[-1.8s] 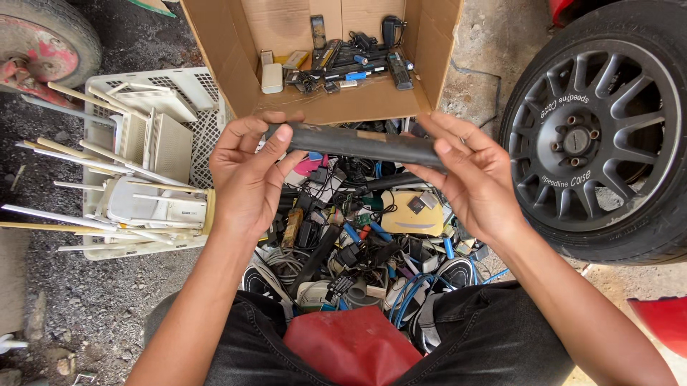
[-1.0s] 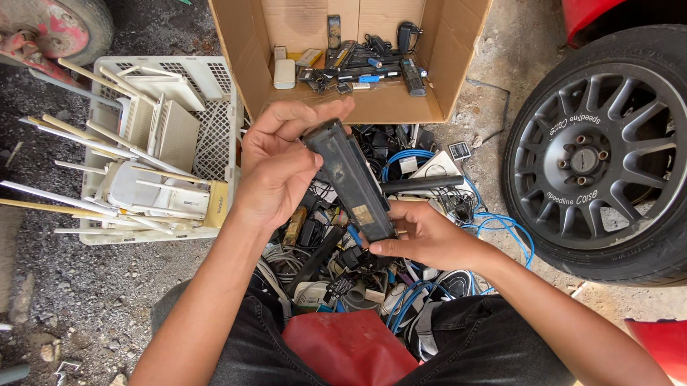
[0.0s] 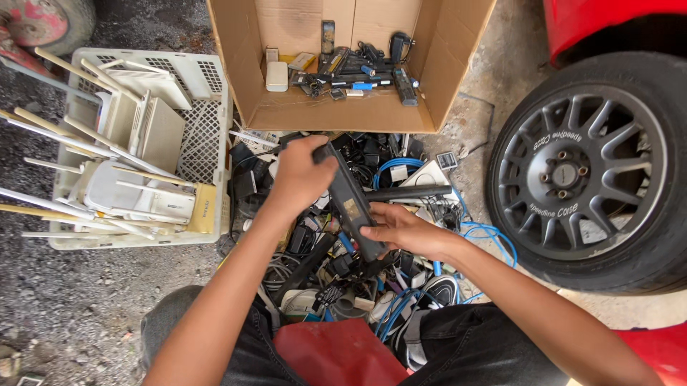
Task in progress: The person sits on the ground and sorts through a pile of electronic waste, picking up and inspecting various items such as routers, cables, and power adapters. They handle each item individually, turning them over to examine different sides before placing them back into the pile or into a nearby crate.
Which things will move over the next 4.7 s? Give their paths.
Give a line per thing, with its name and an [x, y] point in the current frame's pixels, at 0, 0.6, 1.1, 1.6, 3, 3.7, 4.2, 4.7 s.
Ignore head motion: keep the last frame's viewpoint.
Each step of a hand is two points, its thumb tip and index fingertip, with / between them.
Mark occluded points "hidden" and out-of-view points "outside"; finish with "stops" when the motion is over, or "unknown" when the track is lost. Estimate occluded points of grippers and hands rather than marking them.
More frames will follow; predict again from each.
thick black laptop battery with tan sticker: [348, 202] [295, 108] [270, 83] [267, 66] stops
long slim black laptop battery: [409, 193] [409, 193] [409, 193] hidden [410, 197] [392, 185] [353, 193] [358, 170]
left hand: [336, 161]/[331, 142] [342, 184]/[336, 165] [322, 160]/[319, 137] [318, 155]/[313, 150] [377, 204]/[382, 191] [337, 200]/[332, 187] [283, 228]/[300, 182] [288, 194]/[278, 145]
right hand: [359, 232]/[348, 217] [293, 126]/[298, 126] [279, 107]/[282, 96] [287, 123]/[280, 118] [440, 213]/[439, 208] [439, 201]/[431, 161] [414, 194]/[417, 166] [432, 184]/[445, 141]

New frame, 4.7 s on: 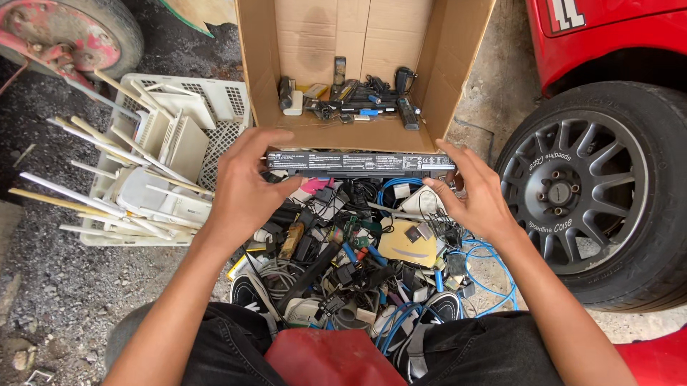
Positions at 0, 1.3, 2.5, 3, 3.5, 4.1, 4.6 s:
long slim black laptop battery: [360, 163] [368, 143] [360, 134] [355, 138] [367, 136] [357, 131] [353, 140]
left hand: [299, 182]/[293, 137] [290, 123]/[292, 130] [290, 116]/[282, 93] [267, 106]/[268, 103] [289, 120]/[278, 111] [260, 104]/[262, 96] [276, 107]/[271, 96]
right hand: [427, 182]/[437, 143] [453, 151]/[438, 154] [441, 157]/[431, 157] [436, 166]/[436, 151] [451, 148]/[453, 134] [434, 159]/[434, 144] [431, 153]/[430, 142]

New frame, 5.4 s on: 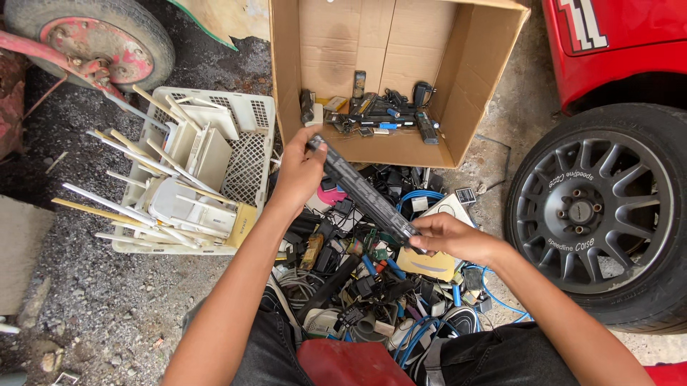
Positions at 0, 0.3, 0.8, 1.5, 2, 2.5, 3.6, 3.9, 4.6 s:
long slim black laptop battery: [367, 195] [352, 174] [331, 126] [313, 113] [320, 107] stops
small silver and white phone battery: [442, 245] [442, 245] [442, 245] [442, 245] hidden hidden hidden hidden [408, 187]
left hand: [322, 145]/[320, 128] [326, 151]/[306, 127] [336, 219]/[335, 219] [323, 215]/[326, 217] [328, 214]/[331, 214] [370, 239]/[367, 232] [445, 255]/[445, 248] [446, 250]/[445, 241] [410, 185]/[409, 185]
right hand: [411, 241]/[399, 234] [378, 211]/[369, 216] [327, 139]/[328, 150] [314, 135]/[318, 132] [340, 164]/[329, 161] [412, 219]/[401, 220] [466, 206]/[457, 205] [467, 205]/[457, 203] [431, 178]/[419, 165]

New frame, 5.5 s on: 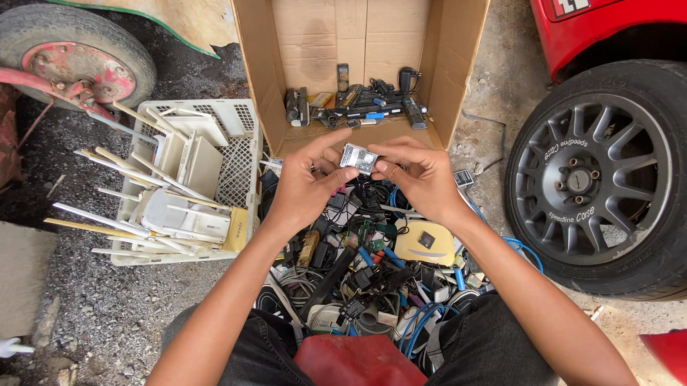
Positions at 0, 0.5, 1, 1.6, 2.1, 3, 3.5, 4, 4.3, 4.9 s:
small silver and white phone battery: [359, 159] [363, 164] [367, 161] [369, 164] [375, 165] [374, 127] [378, 131] [373, 141] [367, 143] [375, 142]
left hand: [356, 171]/[350, 135] [363, 181]/[355, 149] [366, 176]/[356, 143] [352, 157]/[368, 195] [355, 152]/[367, 195] [367, 129]/[364, 121] [365, 129]/[364, 118] [362, 132]/[367, 122] [361, 140]/[362, 125] [371, 155]/[377, 153]
right hand: [379, 161]/[371, 145] [383, 173]/[379, 147] [387, 170]/[381, 144] [385, 172]/[380, 158] [384, 167]/[376, 149] [388, 140]/[378, 127] [390, 140]/[381, 129] [385, 149]/[380, 131] [390, 153]/[387, 124] [390, 145]/[389, 130]

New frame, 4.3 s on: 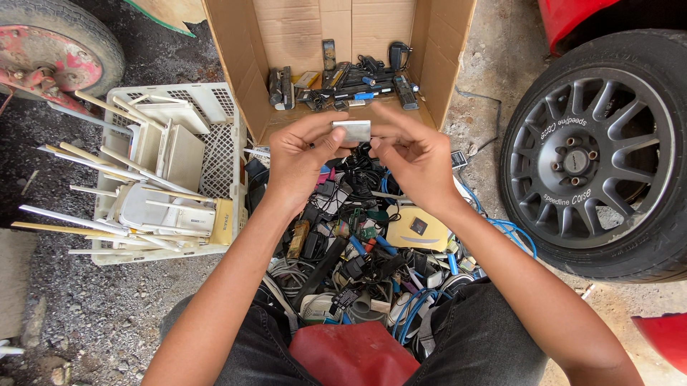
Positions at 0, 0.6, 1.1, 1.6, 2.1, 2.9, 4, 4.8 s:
small silver and white phone battery: [351, 132] [361, 130] [355, 124] [351, 113] [346, 104] [340, 107] stops
small square dark gray battery: [419, 225] [419, 225] [419, 225] [419, 225] [419, 225] [419, 225] [418, 228] [346, 164]
left hand: [343, 130]/[345, 112] [355, 145]/[361, 143] [348, 140]/[358, 129] [338, 137]/[344, 133] [326, 127]/[331, 122] [373, 167]/[377, 161] [417, 233]/[414, 218] [346, 179]/[334, 150]
right hand: [376, 143]/[371, 110] [376, 133]/[375, 116] [361, 125]/[360, 114] [354, 114]/[360, 110] [352, 115]/[354, 112] [385, 174]/[379, 173] [436, 183]/[429, 183] [357, 154]/[347, 141]

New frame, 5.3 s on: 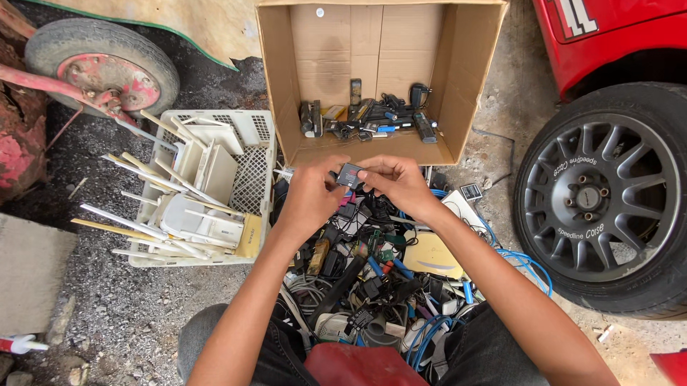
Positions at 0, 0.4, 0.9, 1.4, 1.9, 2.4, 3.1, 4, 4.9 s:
small square dark gray battery: [349, 176] [367, 178] [382, 169] [392, 167] [390, 168] [393, 164] [394, 164] [396, 171] [398, 171]
left hand: [347, 190]/[349, 158] [355, 190]/[372, 169] [373, 191]/[368, 157] [377, 188]/[367, 155] [377, 188]/[372, 156] [377, 183]/[376, 153] [378, 182]/[379, 153] [396, 183]/[399, 163] [377, 175]/[392, 167]
right hand: [361, 176]/[357, 165] [382, 174]/[372, 174] [387, 185]/[388, 163] [395, 182]/[391, 152] [391, 189]/[390, 151] [391, 186]/[393, 152] [394, 184]/[394, 151] [386, 193]/[387, 160] [391, 190]/[397, 154]

